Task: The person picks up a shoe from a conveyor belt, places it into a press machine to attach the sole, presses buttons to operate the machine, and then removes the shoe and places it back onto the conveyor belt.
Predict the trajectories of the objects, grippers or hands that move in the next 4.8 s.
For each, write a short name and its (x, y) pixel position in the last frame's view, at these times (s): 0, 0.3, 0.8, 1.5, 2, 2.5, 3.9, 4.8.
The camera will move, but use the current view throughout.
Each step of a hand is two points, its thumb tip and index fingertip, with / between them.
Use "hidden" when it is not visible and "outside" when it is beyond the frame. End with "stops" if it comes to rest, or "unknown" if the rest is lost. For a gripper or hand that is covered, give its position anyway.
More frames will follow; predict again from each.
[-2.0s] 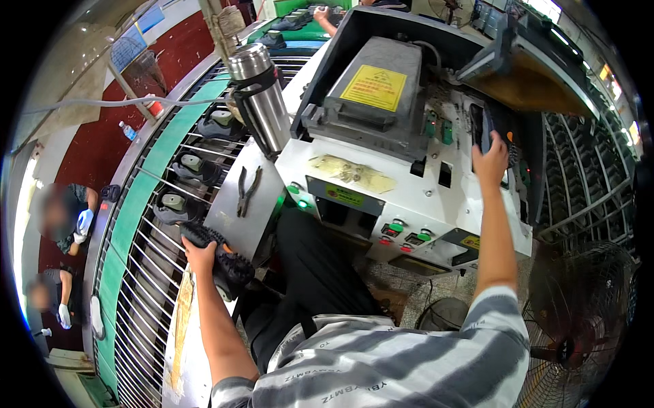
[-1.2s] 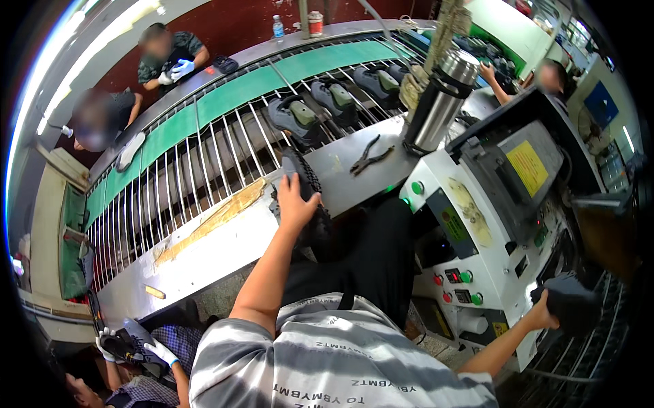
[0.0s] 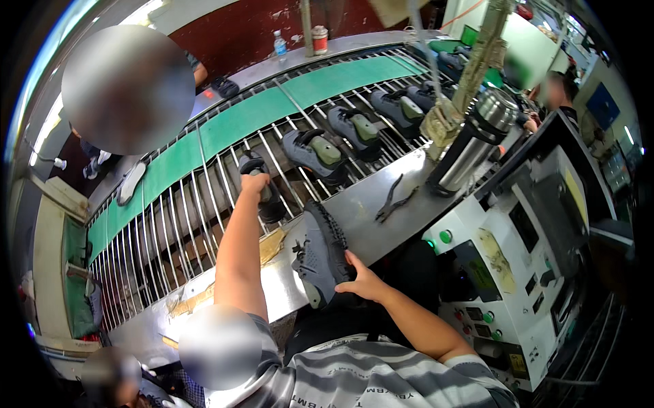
grey shoe on a green last: (321, 253) (388, 286) (582, 316) (581, 291) stops
grey shoe on a green last: hidden (542, 206) (542, 206) (542, 206) (542, 206) (542, 206) (454, 221) (213, 213)
left hand: (264, 180)/(254, 179) (278, 189)/(258, 178) (337, 247)/(335, 246) (336, 243)/(334, 245) (484, 345)/(481, 341) (382, 276)/(383, 276) (353, 296)/(376, 255) (220, 227)/(203, 221)
right hand: (338, 288)/(346, 252) (421, 315)/(399, 293) (559, 347)/(576, 331) (570, 296)/(582, 289) (514, 392)/(509, 390) (474, 332)/(480, 329) (449, 267)/(459, 239) (443, 222)/(441, 203)

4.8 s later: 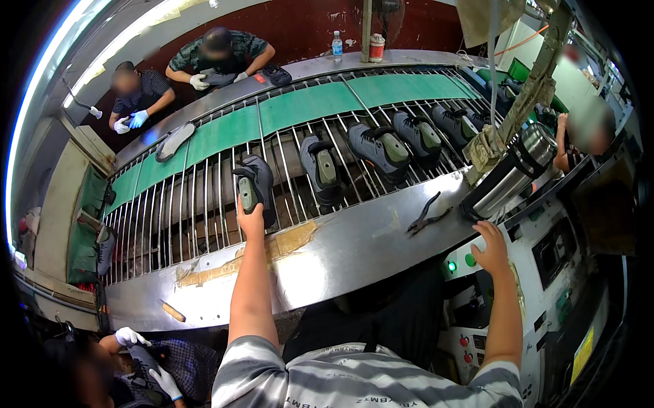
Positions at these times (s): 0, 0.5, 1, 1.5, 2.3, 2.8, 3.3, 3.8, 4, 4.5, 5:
grey shoe on a green last: (578, 345) (578, 345) (578, 345) (578, 345) (578, 345) (578, 345) (578, 345) (578, 345) (581, 341) (578, 340) (578, 372)
grey shoe on a green last: (255, 189) (280, 190) stops
left hand: (259, 204)/(242, 194) (244, 256)/(241, 251) (240, 252)/(234, 251) (238, 253)/(230, 250) (238, 254)/(230, 252) (235, 255)/(225, 253) (234, 257)/(225, 255) (235, 253)/(227, 252) (237, 253)/(229, 251) (239, 258)/(231, 253) (266, 268)/(262, 260)
right hand: (474, 246)/(476, 228) (464, 240)/(467, 235) (458, 244)/(461, 239) (434, 279)/(430, 266) (511, 322)/(503, 314) (491, 345)/(493, 334) (464, 336)/(468, 328) (525, 337)/(524, 339) (571, 350)/(579, 350) (578, 337)/(583, 349) (568, 362)/(570, 380)

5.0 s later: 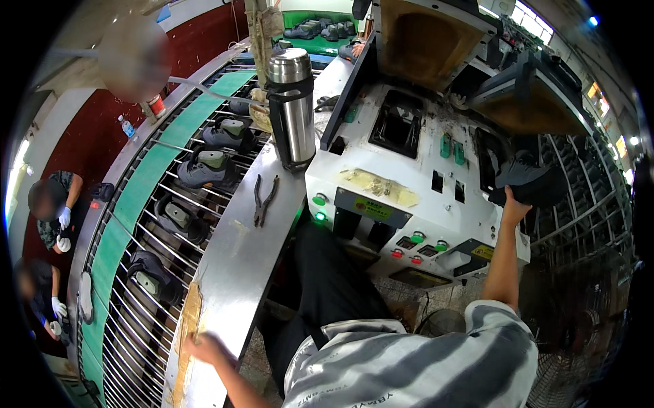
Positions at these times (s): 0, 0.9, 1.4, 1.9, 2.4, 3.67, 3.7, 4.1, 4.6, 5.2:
grey shoe on a green last: (529, 182) (140, 336) (137, 316) (139, 308) stops
left hand: (199, 337)/(193, 334) (161, 372)/(155, 356) (147, 326)/(141, 328) (191, 339)/(176, 343) (195, 338)/(183, 342) (201, 335)/(193, 336) (201, 336)/(193, 337) (203, 330)/(195, 332) (155, 359)/(148, 358) (121, 381)/(112, 382)
right hand: (508, 185)/(530, 193) (324, 190)/(321, 185) (349, 188)/(348, 185) (403, 121)/(408, 114) (410, 119)/(410, 119) (502, 156)/(507, 155) (501, 156)/(505, 154) (434, 180)/(430, 172) (219, 318)/(202, 306) (232, 333)/(217, 321)

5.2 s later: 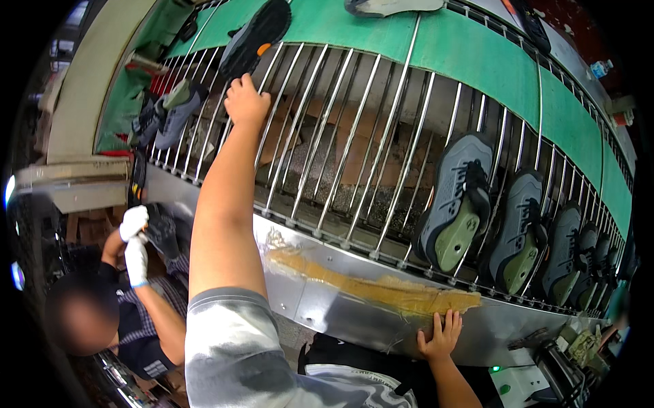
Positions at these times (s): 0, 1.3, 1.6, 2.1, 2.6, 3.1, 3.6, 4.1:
grey shoe on a green last: (255, 39) (278, 213) (390, 342) outside outside outside outside outside
left hand: (261, 94)/(247, 77) (224, 258)/(249, 228) (352, 343)/(387, 336) outside outside/(435, 407) outside/(437, 406) outside (461, 340)/(455, 334)
right hand: (422, 332)/(437, 314) (417, 329)/(429, 311) (419, 320)/(432, 304) outside outside outside outside outside

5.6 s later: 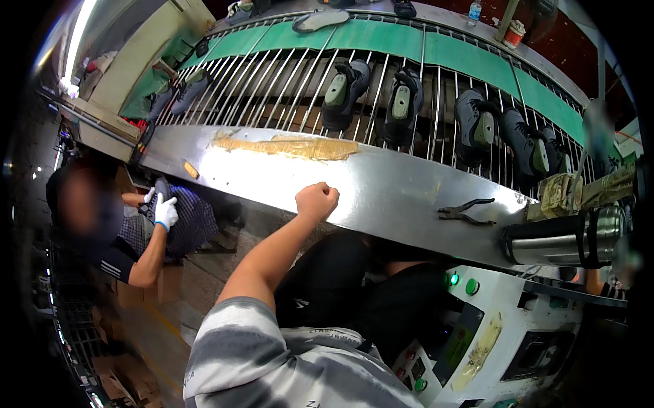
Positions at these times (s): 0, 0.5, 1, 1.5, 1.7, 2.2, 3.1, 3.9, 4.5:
grey shoe on a green last: hidden hidden hidden hidden hidden hidden (206, 100) (221, 91) (228, 92)
left hand: (331, 190)/(327, 195) (334, 187)/(330, 192) (339, 199)/(335, 200) (338, 197)/(334, 200) (337, 195)/(334, 198) (336, 196)/(332, 201) (333, 201)/(327, 204) (215, 108)/(203, 87) (215, 105)/(215, 88)
right hand: outside outside outside (447, 407)/outside (447, 407)/outside (448, 407)/outside outside (298, 183)/(305, 158) (290, 181)/(295, 164)

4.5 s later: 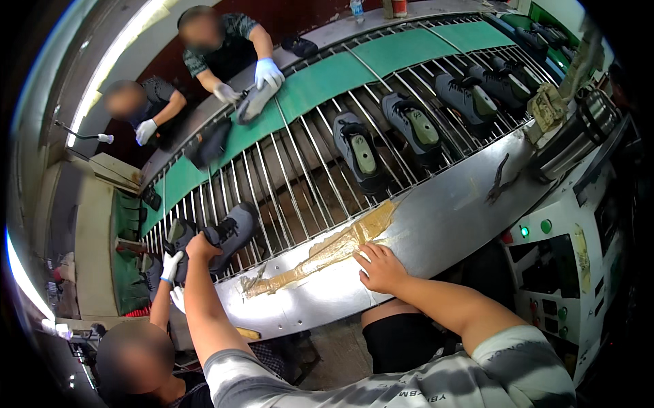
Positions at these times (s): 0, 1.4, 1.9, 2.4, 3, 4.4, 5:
grey shoe on a green last: (225, 235) (619, 223) (607, 212) (611, 212) (611, 212) hidden hidden
left hand: (221, 255)/(205, 238) (384, 253)/(388, 256) (363, 269)/(365, 274) (415, 245)/(412, 237) (605, 330)/(607, 321) unknown
right hand: (369, 272)/(361, 256) (627, 215)/(635, 209) (612, 192)/(626, 202) (615, 250)/(624, 243) (618, 295)/(623, 293) (616, 282)/(623, 284) unknown

